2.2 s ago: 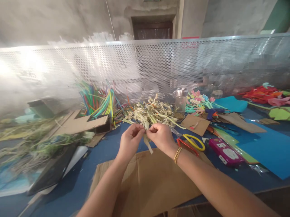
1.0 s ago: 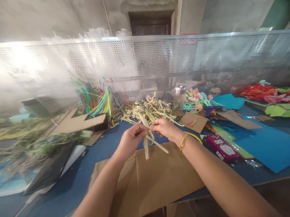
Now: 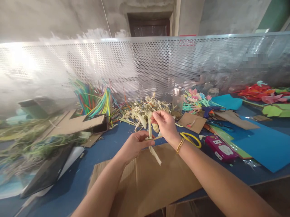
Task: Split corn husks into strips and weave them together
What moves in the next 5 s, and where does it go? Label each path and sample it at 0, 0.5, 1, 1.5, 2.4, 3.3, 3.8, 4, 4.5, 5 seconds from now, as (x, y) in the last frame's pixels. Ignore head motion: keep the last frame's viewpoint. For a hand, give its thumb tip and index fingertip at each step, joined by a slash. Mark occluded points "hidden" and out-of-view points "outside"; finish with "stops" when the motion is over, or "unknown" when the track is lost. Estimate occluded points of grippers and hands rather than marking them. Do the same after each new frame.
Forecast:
woven corn husk strips: (151, 138) (144, 130) (145, 128) (144, 125) (139, 125) (137, 122) (138, 122) (139, 126) (139, 125) (142, 125)
left hand: (156, 141)/(155, 138) (149, 132)/(144, 132) (149, 131)/(145, 129) (148, 130)/(148, 131) (136, 125)/(135, 120) (136, 124)/(136, 122) (138, 125)/(137, 123) (144, 129)/(142, 126) (141, 128)/(140, 126) (144, 127)/(143, 128)
right hand: (155, 113)/(153, 116) (153, 116)/(152, 115) (149, 118)/(151, 123) (147, 119)/(147, 119) (141, 139)/(144, 143) (138, 148)/(140, 152) (146, 119)/(146, 127) (142, 123)/(142, 124) (146, 121)/(148, 127) (150, 117)/(151, 116)

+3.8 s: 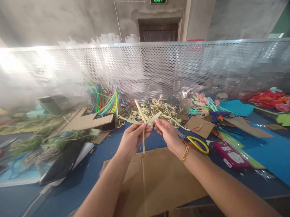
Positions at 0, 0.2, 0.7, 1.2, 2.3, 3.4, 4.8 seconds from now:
left hand: (147, 126)/(146, 124) (152, 129)/(150, 126) (150, 129)/(148, 127) (153, 128)/(152, 129) (152, 135)/(150, 141) (150, 126)/(149, 126) (150, 128)/(148, 126)
right hand: (155, 121)/(154, 128) (152, 124)/(151, 125) (155, 122)/(156, 128) (158, 118)/(159, 118) (149, 129)/(148, 120) (146, 136)/(148, 146) (149, 135)/(149, 139)

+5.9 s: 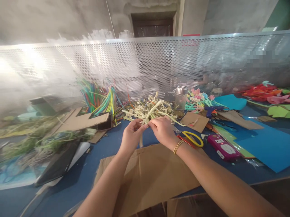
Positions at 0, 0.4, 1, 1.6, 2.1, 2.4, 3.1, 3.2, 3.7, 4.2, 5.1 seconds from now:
left hand: (147, 125)/(144, 121) (147, 126)/(144, 125) (143, 123)/(142, 123) (146, 129)/(141, 129) (150, 134)/(149, 136) (149, 134)/(146, 139) (144, 133)/(140, 140) (144, 133)/(139, 139) (137, 123)/(134, 120) (148, 127)/(146, 126) (134, 121)/(138, 119)
right hand: (149, 123)/(150, 128) (145, 127)/(149, 134) (146, 127)/(149, 133) (144, 129)/(142, 126) (149, 125)/(148, 126) (151, 124)/(149, 124) (155, 119)/(153, 119) (155, 119)/(153, 119) (153, 119)/(155, 116) (147, 128)/(148, 128) (149, 123)/(148, 128)

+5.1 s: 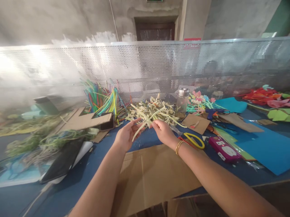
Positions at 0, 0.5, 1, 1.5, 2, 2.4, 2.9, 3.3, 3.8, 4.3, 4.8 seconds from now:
left hand: (138, 121)/(141, 119) (149, 125)/(148, 121) (145, 123)/(145, 122) (147, 123)/(143, 126) (151, 126)/(147, 125) (152, 128)/(148, 124) (146, 125)/(145, 126) (149, 125)/(146, 125) (150, 126)/(148, 124) (151, 126)/(147, 121) (143, 122)/(141, 124)
right hand: (153, 123)/(151, 128) (150, 126)/(148, 132) (150, 126)/(150, 130) (150, 127)/(146, 130) (151, 124)/(149, 126) (152, 125)/(152, 126) (151, 127)/(147, 128) (150, 125)/(152, 128) (151, 125)/(154, 124) (151, 124)/(152, 124) (155, 121)/(153, 121)

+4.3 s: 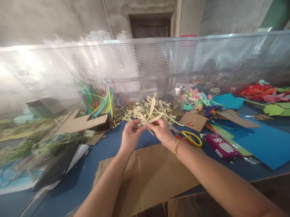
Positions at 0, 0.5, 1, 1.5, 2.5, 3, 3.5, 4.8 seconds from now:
woven corn husk strips: (146, 122) (142, 122) (142, 126) (146, 125) (142, 122) (139, 125) (144, 124) (145, 123)
left hand: (147, 126)/(142, 121) (139, 123)/(136, 125) (144, 126)/(140, 128) (145, 130)/(146, 128) (140, 122)/(138, 120) (141, 124)/(137, 125) (143, 125)/(142, 127) (144, 126)/(142, 124)
right hand: (146, 124)/(148, 124) (150, 121)/(149, 121) (144, 129)/(144, 131) (144, 129)/(149, 128) (147, 123)/(145, 124) (141, 130)/(137, 130) (144, 125)/(146, 133) (147, 126)/(148, 128)

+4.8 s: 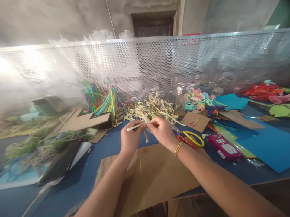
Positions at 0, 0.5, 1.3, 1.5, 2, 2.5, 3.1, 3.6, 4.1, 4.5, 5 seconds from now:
woven corn husk strips: (146, 122) (147, 123) (152, 132) (150, 130) (153, 132) (153, 130) (150, 124) (146, 122) (147, 122) (145, 124) (141, 119)
left hand: (145, 125)/(144, 123) (147, 126)/(145, 123) (153, 132)/(153, 131) (151, 130)/(151, 129) (153, 133)/(152, 132) (154, 134)/(153, 128) (151, 128)/(149, 126) (146, 125)/(143, 127) (145, 124)/(143, 129) (151, 132)/(150, 138) (137, 119)/(139, 121)
right hand: (149, 125)/(150, 127) (148, 125)/(150, 125) (151, 121)/(153, 125) (151, 124)/(154, 128) (158, 116)/(159, 119) (160, 112)/(160, 116) (156, 113)/(157, 113) (149, 125)/(151, 131) (150, 123)/(151, 122) (144, 127)/(146, 130) (145, 123)/(149, 125)

